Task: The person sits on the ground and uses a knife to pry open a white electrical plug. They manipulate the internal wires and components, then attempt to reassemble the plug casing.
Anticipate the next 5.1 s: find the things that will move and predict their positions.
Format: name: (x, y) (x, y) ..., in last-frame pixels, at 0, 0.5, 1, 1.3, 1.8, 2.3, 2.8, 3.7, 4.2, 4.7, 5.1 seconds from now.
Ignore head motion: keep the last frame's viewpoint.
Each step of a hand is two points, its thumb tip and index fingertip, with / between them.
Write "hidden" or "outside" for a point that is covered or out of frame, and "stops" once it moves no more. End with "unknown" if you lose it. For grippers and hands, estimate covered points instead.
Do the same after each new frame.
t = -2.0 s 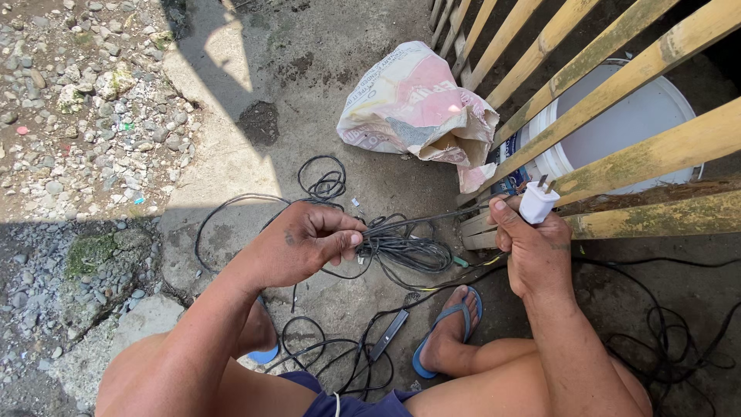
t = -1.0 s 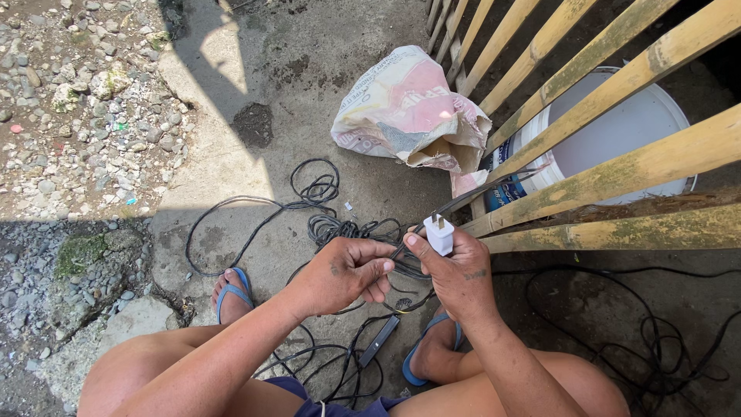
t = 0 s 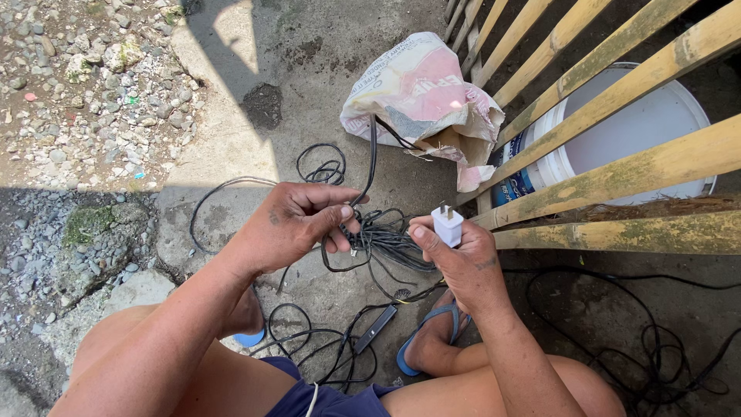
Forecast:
white electrical plug with cord: (447, 226) (422, 231) (456, 226) (436, 252) (383, 222) stops
short length of black wire: (361, 197) (389, 242) (319, 235) (318, 220) (317, 237) (350, 223) (352, 197) (305, 202) (386, 246) (413, 227) (375, 253)
left hand: (344, 212)/(358, 202) (375, 252)/(381, 257) (278, 183)/(268, 204) (276, 178)/(264, 196) (277, 196)/(264, 207) (308, 222)/(308, 228) (263, 193)/(267, 204) (208, 117)/(223, 138) (321, 192)/(307, 135) (388, 246)/(392, 249) (382, 269)/(377, 249)
right hand: (413, 229)/(411, 226) (395, 234)/(396, 243) (435, 224)/(439, 237) (423, 257)/(436, 244) (409, 243)/(417, 213) (389, 233)/(384, 241) (452, 222)/(442, 229) (368, 239)/(363, 247) (397, 242)/(397, 241) (480, 196)/(460, 194) (369, 284)/(385, 212)

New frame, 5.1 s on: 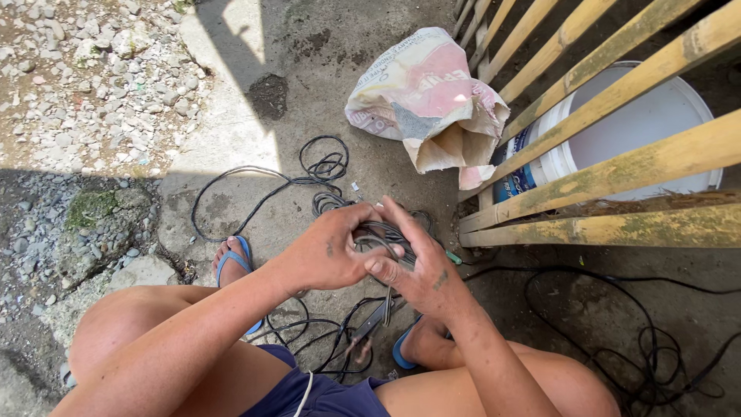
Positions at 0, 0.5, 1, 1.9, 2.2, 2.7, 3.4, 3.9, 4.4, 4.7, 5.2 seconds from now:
short length of black wire: (377, 240) (372, 245) (408, 264) (391, 295) (403, 294) (410, 216) (402, 195) (413, 173) hidden hidden hidden
white and pink cement sack: (426, 101) (426, 101) (426, 101) (415, 177) (419, 172) (417, 148) (413, 156) (412, 152) (466, 118) (481, 104) (453, 118)
left hand: (384, 254)/(380, 235) (351, 224)/(371, 217) (405, 225)/(410, 229) (367, 259)/(345, 232) (406, 227)/(405, 217) (400, 200)/(396, 189) (375, 139)/(377, 149) (356, 116)/(360, 130) (417, 96)/(417, 116) (439, 55)/(445, 74) (430, 140)/(412, 124)
right hand: (371, 267)/(389, 199) (353, 280)/(363, 235) (411, 290)/(417, 270) (404, 322)/(412, 308) (405, 315)/(415, 297) (430, 161)/(419, 159) (414, 214)/(414, 204) (468, 190)/(458, 196) (550, 68)/(554, 68) (453, 171)/(486, 142) (454, 196)/(457, 193)

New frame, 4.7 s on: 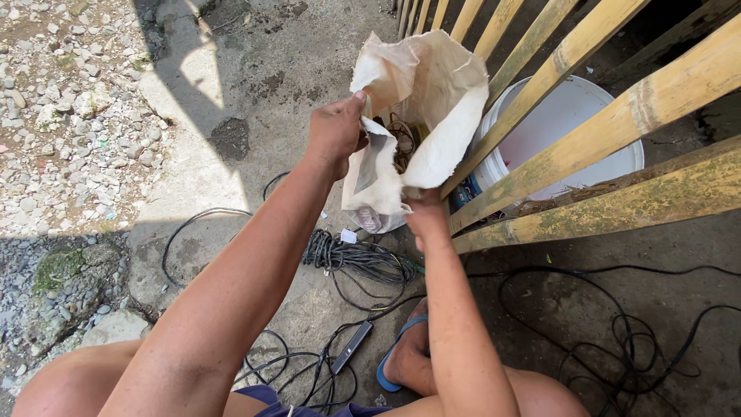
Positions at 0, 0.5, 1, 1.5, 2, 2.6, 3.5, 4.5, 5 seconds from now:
white electrical plug with cord: (348, 236) (348, 236) (310, 254) (331, 307) (316, 275) (327, 258) (332, 256) (327, 267) (317, 269)
white and pink cement sack: (411, 130) (385, 146) (397, 145) stops
knife with green handle: (415, 268) (415, 268) (415, 268) (409, 262) hidden hidden (361, 336) (354, 345) (336, 317)
left hand: (362, 92)/(372, 107) (364, 168)/(350, 155) (306, 257)/(319, 266) (317, 307)/(336, 307) (306, 277)/(323, 282) (322, 253)/(340, 270) (321, 250)/(342, 252) (319, 277)/(335, 261) (309, 276)/(327, 267)
right hand: (396, 192)/(425, 162) (411, 214)/(414, 211) (304, 293)/(305, 285) (420, 269)/(421, 255) (413, 283)/(418, 268) (436, 261)/(442, 253) (358, 304)/(351, 283) (342, 305)/(325, 299) (328, 307)/(326, 292)

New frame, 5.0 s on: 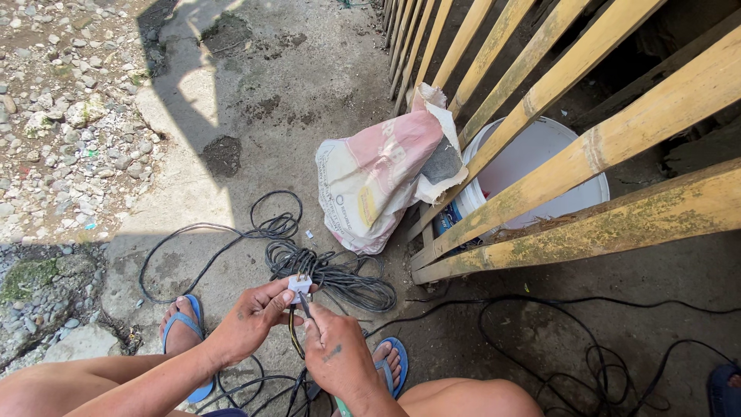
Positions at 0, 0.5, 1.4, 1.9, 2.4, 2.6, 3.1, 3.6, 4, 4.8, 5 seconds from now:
white electrical plug with cord: (300, 286) (302, 286) (303, 291) (298, 285) (301, 292) (302, 293) (298, 301) (297, 298) (300, 302) (291, 297) (293, 299)
knife with green handle: (315, 330) (328, 355) (307, 309) (322, 362) (321, 359) (326, 359) (310, 322) (319, 367) (320, 366) (322, 380) (319, 367)
right hand: (308, 325)/(307, 310) (311, 317)/(298, 317) (308, 338)/(310, 300) (313, 324)/(298, 313) (314, 318)/(301, 312) (319, 318)/(304, 306) (311, 348)/(304, 312) (307, 324)/(298, 320) (310, 325)/(302, 321) (302, 329)/(298, 320) (312, 327)/(301, 321)

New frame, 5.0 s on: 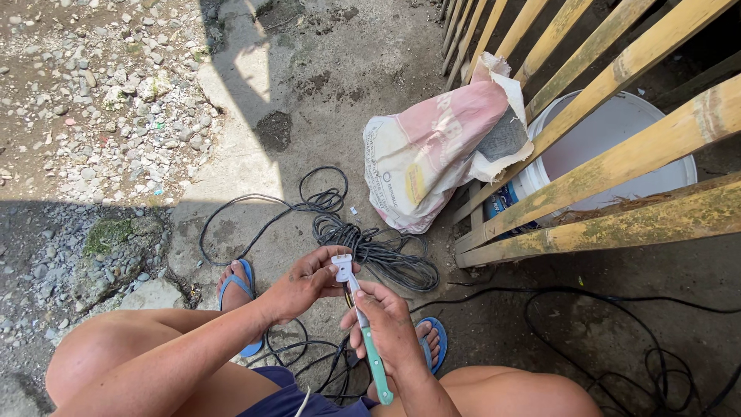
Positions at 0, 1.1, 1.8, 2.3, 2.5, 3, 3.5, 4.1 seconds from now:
knife with green handle: (367, 334) (368, 335) (351, 284) (363, 336) (367, 338) (348, 290) (366, 338) (371, 340)
left hand: (334, 267)/(350, 254) (343, 276)/(356, 255) (337, 279)/(353, 255) (338, 274)/(353, 256) (339, 279)/(353, 259) (339, 283)/(353, 259) (334, 272)/(350, 255) (341, 285)/(356, 265)
right hand: (361, 295)/(349, 289) (360, 294)/(350, 282) (347, 306)/(351, 277) (354, 293)/(341, 291) (359, 292)/(348, 290) (347, 308)/(350, 285) (358, 297)/(345, 295) (359, 299)/(347, 291)

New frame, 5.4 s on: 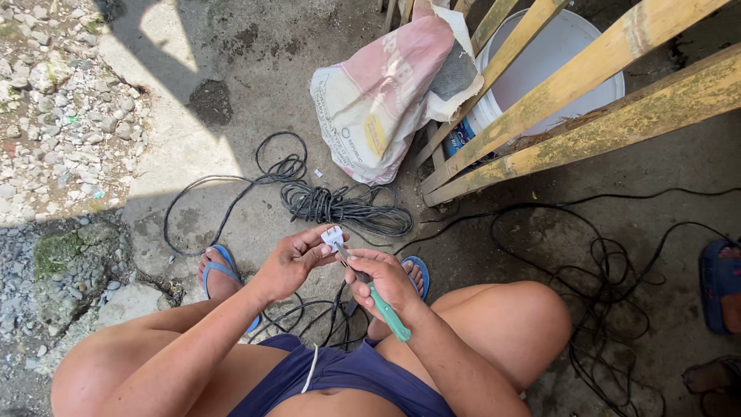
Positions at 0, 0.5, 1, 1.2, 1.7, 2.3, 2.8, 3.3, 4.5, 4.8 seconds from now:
knife with green handle: (373, 290) (345, 261) (369, 296) (371, 294) (370, 295) (367, 276) (370, 294) (361, 276) (374, 301) (359, 270)
left hand: (328, 247)/(341, 229) (331, 252)/(340, 237) (329, 246)/(342, 234) (329, 248)/(341, 234) (330, 249)/(341, 232) (326, 248)/(340, 240) (328, 248)/(341, 233) (331, 253)/(343, 245) stops
right hand: (357, 258)/(346, 258) (352, 281)/(345, 252) (353, 263)/(341, 262) (353, 261)/(340, 262) (358, 265)/(343, 258) (353, 273)/(348, 250) (358, 263)/(342, 262) (358, 280)/(348, 253) (351, 274)/(345, 260) (358, 276)/(351, 253)

